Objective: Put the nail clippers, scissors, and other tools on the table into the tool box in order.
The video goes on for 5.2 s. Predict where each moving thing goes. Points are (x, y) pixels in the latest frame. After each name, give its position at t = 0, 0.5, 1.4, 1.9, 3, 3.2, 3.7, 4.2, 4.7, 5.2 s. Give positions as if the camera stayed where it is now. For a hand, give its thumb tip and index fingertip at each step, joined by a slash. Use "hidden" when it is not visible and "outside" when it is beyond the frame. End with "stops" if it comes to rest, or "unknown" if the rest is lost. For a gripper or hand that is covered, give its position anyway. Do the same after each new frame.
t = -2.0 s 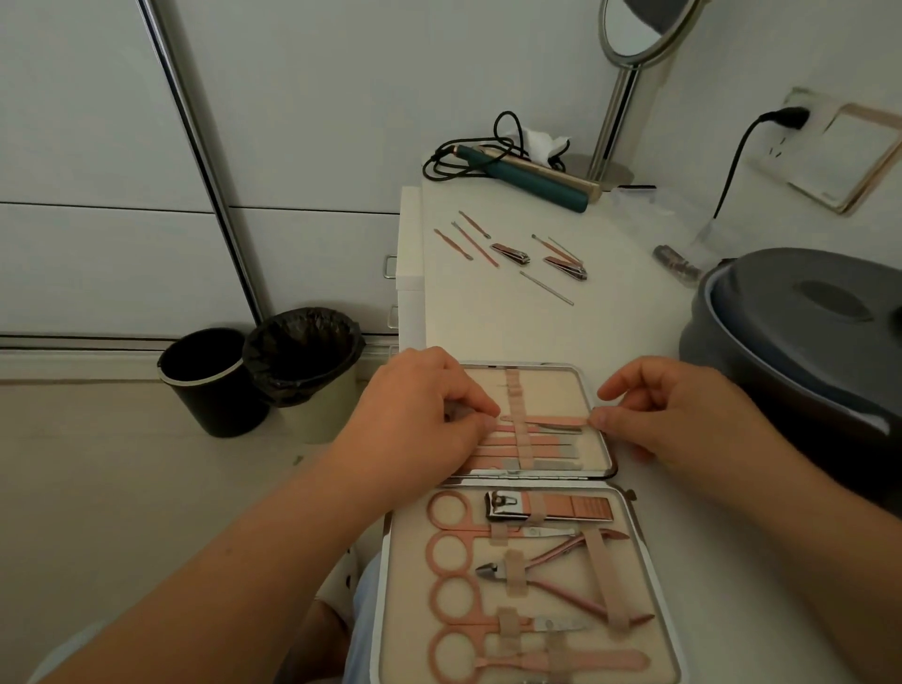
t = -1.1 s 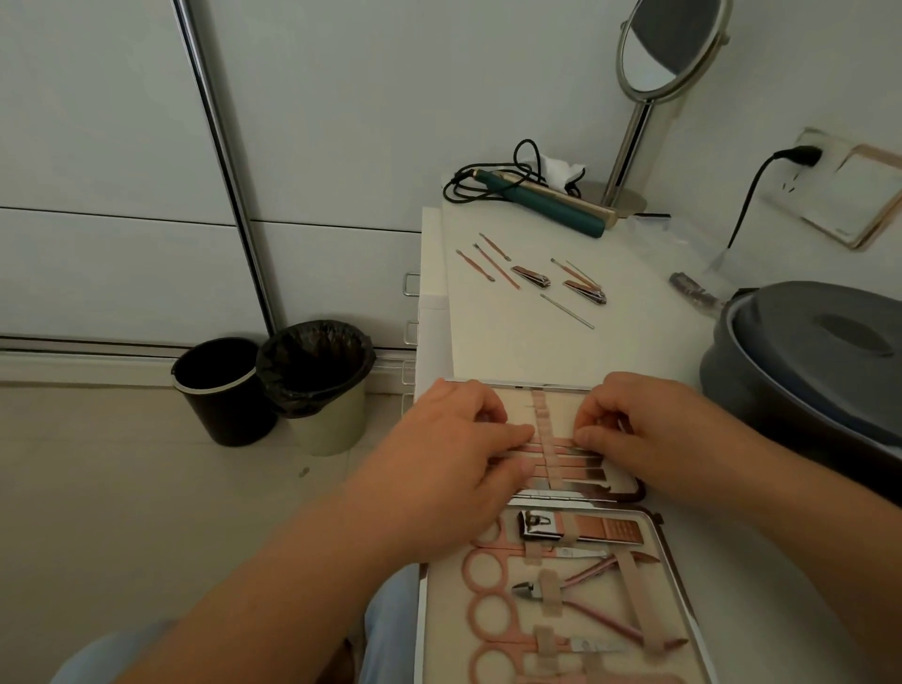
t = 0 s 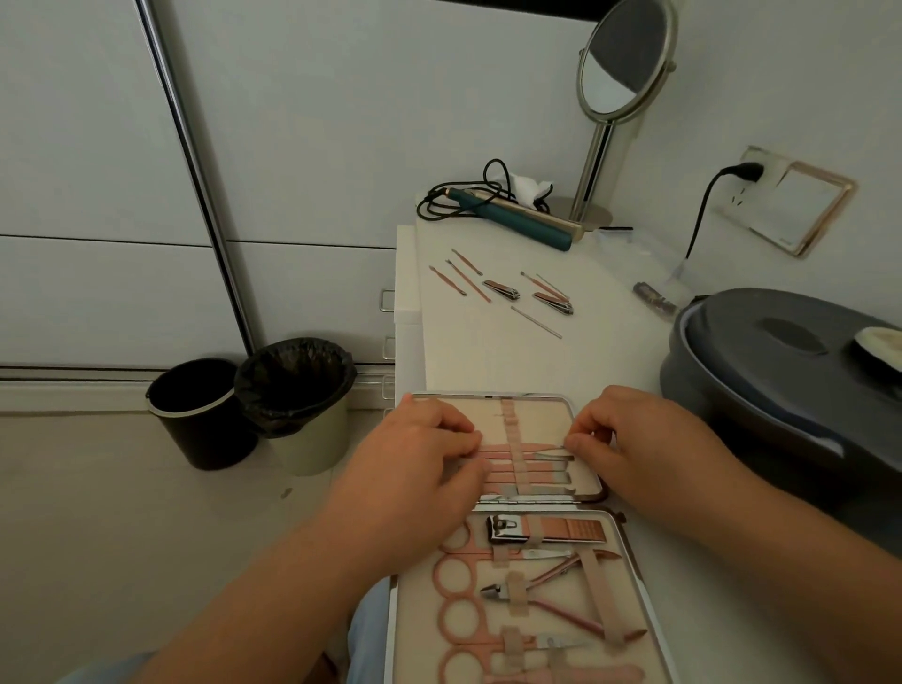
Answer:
open manicure tool case: (516, 533) (518, 531) (518, 517) (514, 499) (512, 497) (513, 496) (519, 519) (514, 535) stops
pink double-ended cuticle pusher: (448, 281) (448, 281) (448, 281) (445, 282) (449, 286) (448, 290) (487, 344) (536, 449) (592, 435) (571, 435)
left hand: (493, 446)/(499, 420) (485, 438)/(495, 415) (436, 427)/(455, 419) (429, 429)/(453, 424) (428, 428)/(452, 421) (427, 428)/(453, 424) (440, 433)/(454, 417) (516, 426)/(524, 447) (499, 427)/(511, 414) (490, 434)/(500, 422)
right hand: (555, 427)/(554, 435) (555, 429)/(557, 443) (452, 304)/(449, 291) (461, 288)/(456, 287) (454, 292)/(465, 287) (461, 290)/(478, 289) (507, 369)/(508, 375) (568, 459)/(569, 476) (632, 430)/(618, 440) (599, 422)/(592, 437)

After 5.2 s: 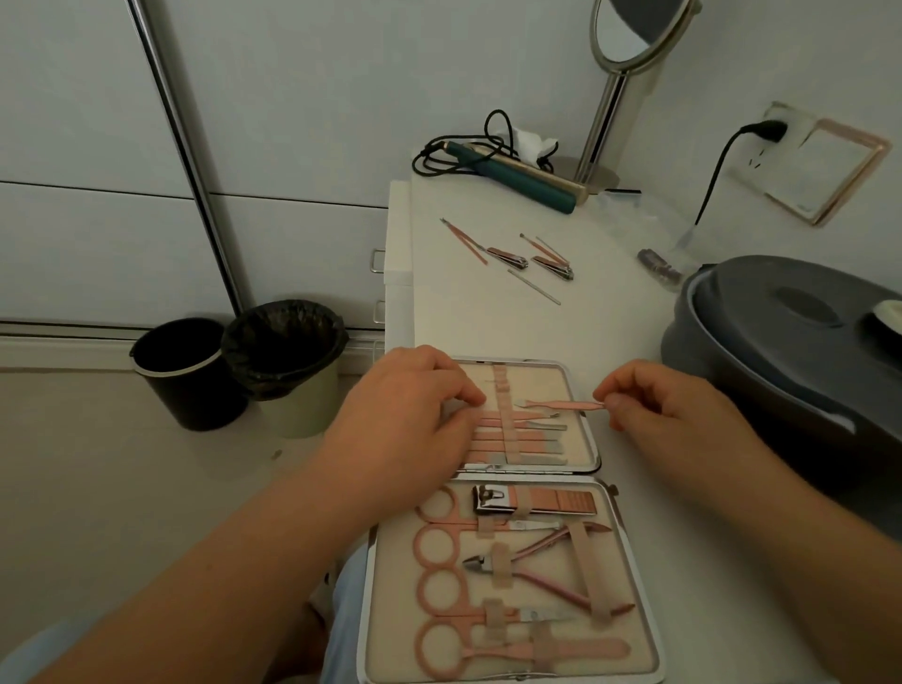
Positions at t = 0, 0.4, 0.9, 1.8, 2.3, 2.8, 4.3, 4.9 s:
open manicure tool case: (502, 508) (504, 509) (502, 508) (500, 505) (502, 507) (499, 502) (455, 447) (480, 483)
pink double-ended cuticle pusher: (567, 405) (544, 403) (517, 405) (510, 407) (507, 405) (514, 419) stops
pink spade-tipped cuticle tool: (467, 237) (467, 237) (467, 237) (467, 237) (467, 237) (467, 237) (472, 229) (519, 284)
left hand: (480, 401)/(491, 389) (482, 403)/(497, 379) (493, 422)/(503, 364) (496, 425)/(500, 371) (498, 423)/(498, 365) (492, 411)/(495, 360) (406, 381)/(433, 372) (416, 386)/(432, 358)
right hand: (597, 392)/(589, 407) (564, 387)/(565, 393) (530, 387)/(531, 399) (517, 385)/(513, 389) (508, 391)/(507, 388) (506, 378)/(497, 377) (474, 234)/(489, 234) (504, 314)/(498, 327)

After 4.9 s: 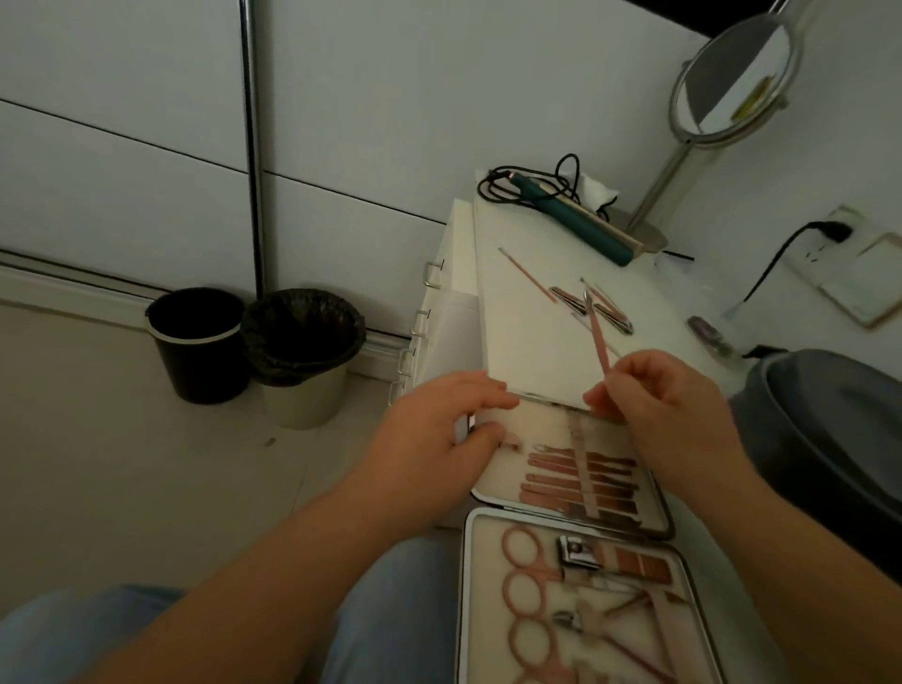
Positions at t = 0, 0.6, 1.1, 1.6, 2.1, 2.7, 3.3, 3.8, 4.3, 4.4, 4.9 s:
open manicure tool case: (574, 536) (583, 558) (567, 577) (584, 585) (572, 583) (577, 584) (576, 585) (576, 584) (576, 573) (576, 573) (560, 540)
pink spade-tipped cuticle tool: (598, 334) (638, 464) (645, 492) (623, 480) (609, 474) (586, 473) (595, 475) (588, 470) stops
left hand: (500, 420)/(521, 396) (484, 410)/(494, 366) (491, 417)/(504, 372) (561, 445)/(575, 387) (562, 479)/(573, 459) (580, 484)/(580, 449) (580, 482)/(573, 452) (576, 476)/(566, 442) (535, 414)/(557, 402) (520, 400)/(542, 391) (500, 422)/(522, 413)
right hand: (594, 365)/(587, 377) (674, 465)/(673, 496) (684, 491)/(679, 516) (660, 473)/(656, 488) (638, 475)/(636, 485) (585, 452)/(589, 463) (625, 464)/(618, 465) (624, 473)/(612, 475) (593, 308)/(583, 307) (602, 301)/(593, 304) (604, 288)/(605, 298)

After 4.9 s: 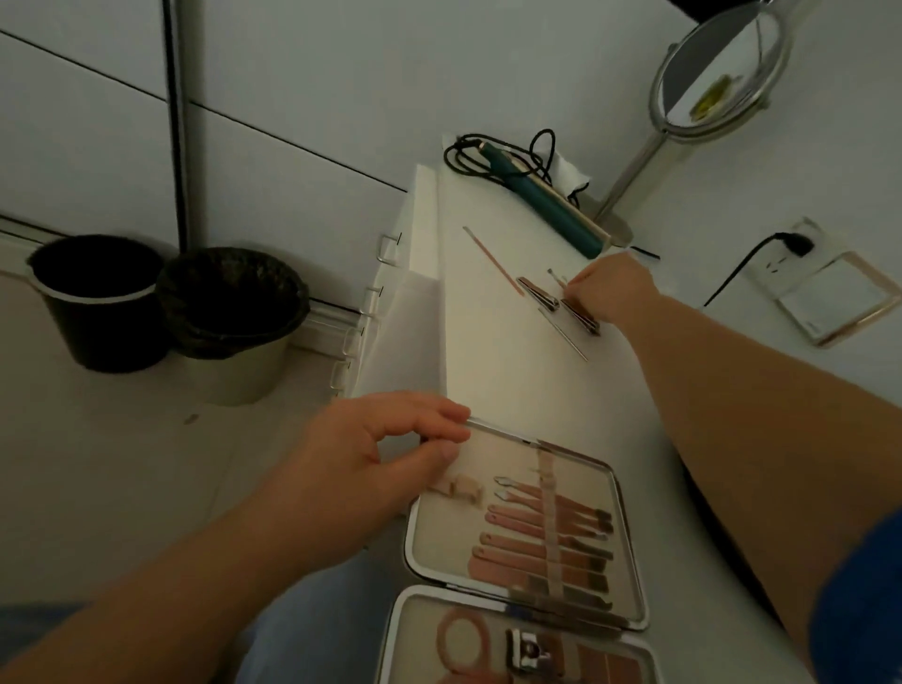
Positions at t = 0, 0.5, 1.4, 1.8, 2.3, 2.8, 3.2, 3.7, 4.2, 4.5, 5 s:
open manicure tool case: (521, 595) (524, 592) outside outside outside (563, 682) (561, 681) outside (563, 681) stops
pink-handled ear pick: (562, 283) (567, 268) (595, 501) (575, 497) (545, 485) (547, 491) (538, 491) (538, 496) (550, 495) stops
long silver blackhead needle: (562, 334) (562, 334) (562, 334) (562, 334) (562, 334) (562, 334) (562, 334) (562, 334) (562, 334) (561, 332) (580, 321)
left hand: (459, 445)/(487, 440) (452, 440)/(476, 440) (467, 488)/(512, 464) (475, 485)/(519, 474) (574, 556)/(570, 450) (580, 572)/(567, 465) (574, 568)/(560, 463) (574, 591)/(563, 470) (557, 564)/(558, 453) (572, 585)/(565, 453) (565, 578)/(566, 450)
right hand: (576, 283)/(575, 294) (575, 274)/(589, 292) (610, 503)/(597, 500) (610, 495)/(582, 484) (581, 487)/(559, 465) (577, 488)/(565, 482) (561, 490)/(559, 487) (563, 506)/(570, 516) (575, 333)/(572, 326) (596, 339)/(593, 350) (594, 336)/(581, 334)

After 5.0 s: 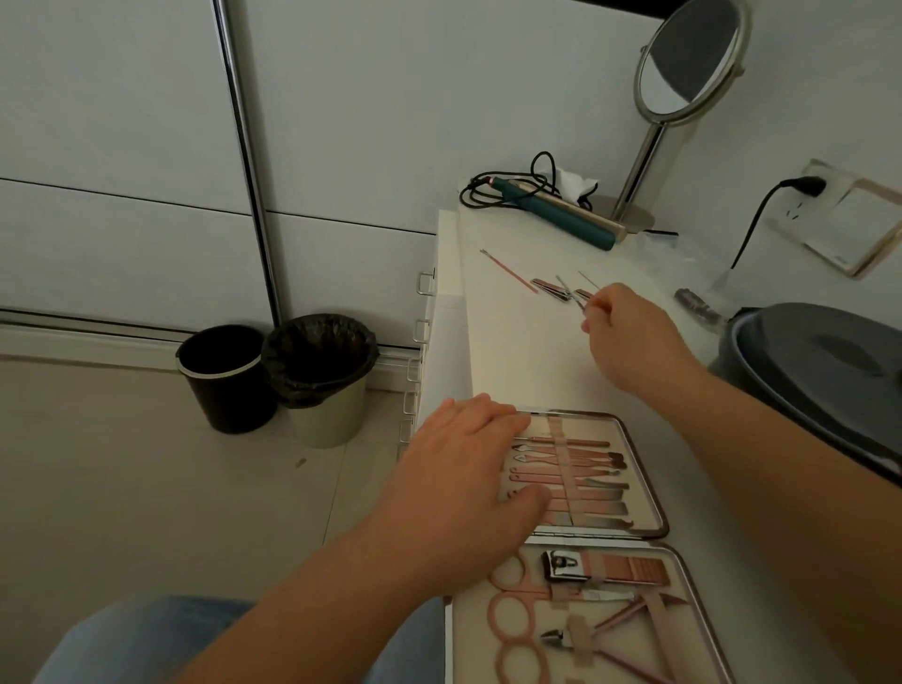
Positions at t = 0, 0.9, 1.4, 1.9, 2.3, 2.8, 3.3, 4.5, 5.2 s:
long silver blackhead needle: (576, 299) (594, 433) (579, 436) (580, 436) (581, 435) (585, 434) (581, 432) (574, 431) (559, 435)
left hand: (558, 476)/(551, 387) (564, 479)/(550, 413) (584, 457)/(572, 399) (591, 470)/(582, 414) (590, 474)/(579, 412) (588, 472)/(580, 413) (584, 469)/(578, 417) (586, 464)/(582, 410) (577, 459)/(574, 408)
right hand: (586, 308)/(579, 309) (613, 426)/(615, 437) (605, 432)/(595, 438) (596, 418)/(571, 412) (601, 427)/(589, 421) (618, 418)/(601, 418) (600, 415)/(594, 419) (580, 432)/(582, 436) (566, 428)/(563, 432)

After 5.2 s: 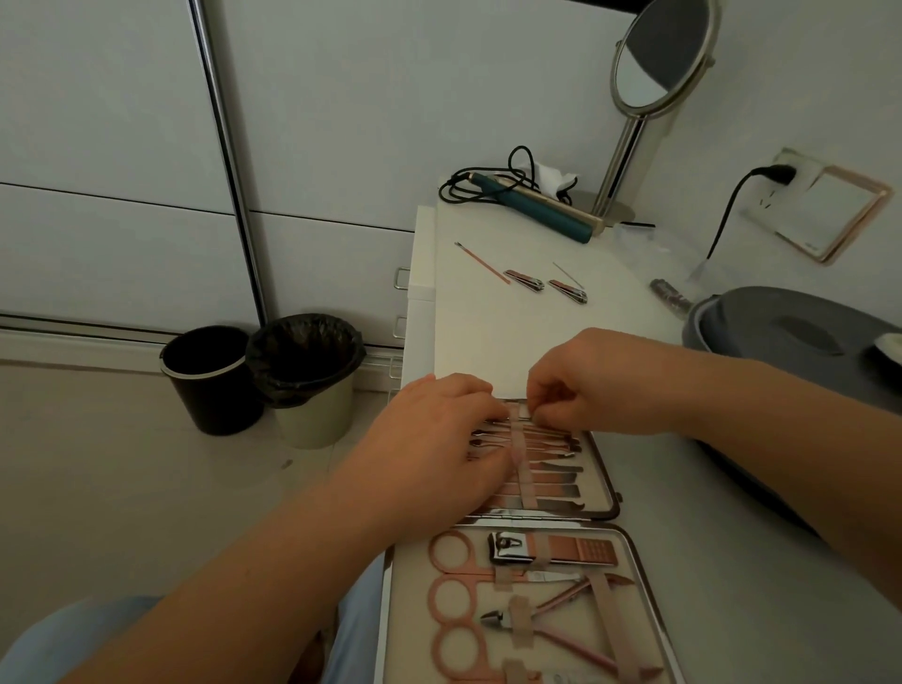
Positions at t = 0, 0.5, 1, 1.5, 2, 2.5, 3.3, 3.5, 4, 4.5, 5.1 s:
open manicure tool case: (517, 537) (519, 540) (519, 538) (520, 536) (507, 523) (499, 510) (517, 536) (523, 543) (512, 526) stops
thin silver pin: (568, 275) (568, 275) (568, 275) (568, 275) (568, 275) (561, 271) (504, 264) (515, 354) (546, 388) (547, 400) (544, 401)
left hand: (528, 440)/(530, 391) (527, 440)/(521, 391) (528, 437)/(527, 394) (466, 397)/(487, 393) (428, 407)/(463, 397) (424, 403)/(459, 392) (429, 406)/(467, 391) (428, 404)/(468, 387) (459, 421)/(481, 410) (469, 425)/(487, 420) (475, 410)/(482, 416)
right hand: (524, 412)/(522, 417) (524, 414)/(531, 420) (531, 421)/(524, 421) (526, 337)/(525, 342) (580, 268)/(588, 274) (568, 274)/(586, 272) (501, 280)/(505, 296) (520, 368)/(519, 377) (562, 388)/(560, 399) (563, 397)/(564, 410) (559, 404)/(561, 415)

